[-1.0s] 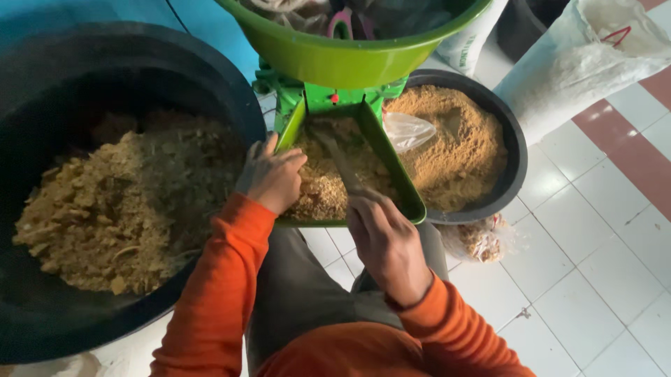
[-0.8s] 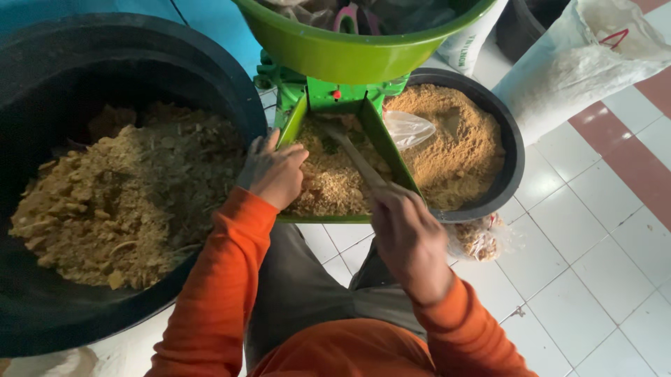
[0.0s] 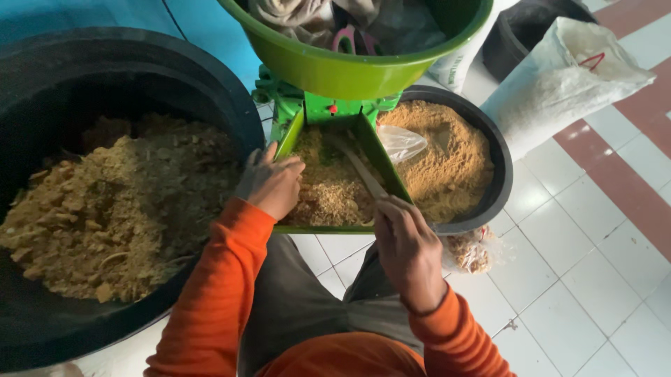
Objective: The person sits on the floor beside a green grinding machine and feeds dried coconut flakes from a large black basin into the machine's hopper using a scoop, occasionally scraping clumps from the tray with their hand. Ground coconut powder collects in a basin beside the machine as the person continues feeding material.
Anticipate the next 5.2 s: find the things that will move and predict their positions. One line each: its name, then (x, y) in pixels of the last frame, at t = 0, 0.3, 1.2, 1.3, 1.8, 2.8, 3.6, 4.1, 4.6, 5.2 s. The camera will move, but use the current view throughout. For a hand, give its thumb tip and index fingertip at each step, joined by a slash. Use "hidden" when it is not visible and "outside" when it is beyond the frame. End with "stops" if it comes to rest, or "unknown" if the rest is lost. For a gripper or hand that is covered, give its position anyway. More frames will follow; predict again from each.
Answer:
long wooden spatula: (369, 180) (361, 174) (364, 167) (377, 171) (404, 195) (356, 184) (369, 187) (382, 189) (383, 174) (468, 214)
left hand: (294, 180)/(301, 166) (294, 182)/(301, 166) (295, 181)/(301, 169) (295, 180)/(302, 167) (297, 182)/(303, 166) (296, 182)/(305, 166) (293, 180)/(301, 166) (295, 182)/(302, 168) (302, 180)/(305, 173) (328, 176)/(324, 169)
right hand: (376, 212)/(378, 202) (364, 199)/(362, 188) (371, 196)/(367, 180) (392, 200)/(392, 189) (434, 224)/(435, 213) (370, 218)/(371, 208) (374, 218)/(378, 207) (394, 223)/(396, 212) (402, 199)/(405, 189) (558, 264)/(575, 268)

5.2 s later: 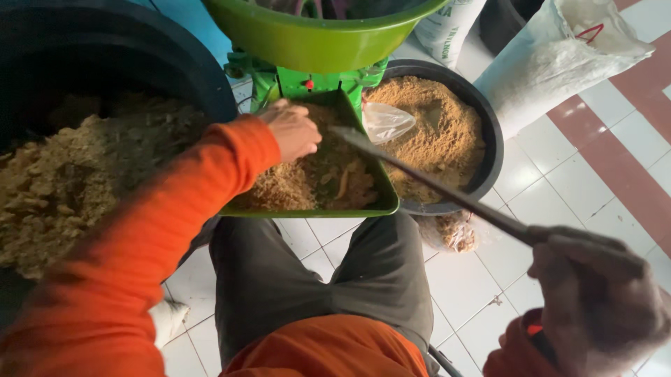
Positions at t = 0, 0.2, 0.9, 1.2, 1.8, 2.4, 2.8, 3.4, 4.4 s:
long wooden spatula: (451, 195) (432, 217) (379, 177) (358, 161) (372, 181) (349, 162) (361, 179) (382, 192) (436, 225)
left hand: (311, 155)/(307, 148) (308, 203)/(321, 188) (272, 147)/(270, 150) (275, 175)/(266, 179) (287, 170)/(279, 166) (286, 171)/(276, 168) (286, 171)/(278, 170) (285, 173)/(278, 170) (289, 180)/(287, 166)
right hand: (540, 248)/(558, 251) (479, 251)/(494, 241) (382, 203)/(384, 194) (359, 190)/(361, 181) (392, 222)/(394, 211) (356, 197)/(358, 183) (369, 213)/(371, 200) (400, 225)/(403, 211) (499, 279)/(492, 246)

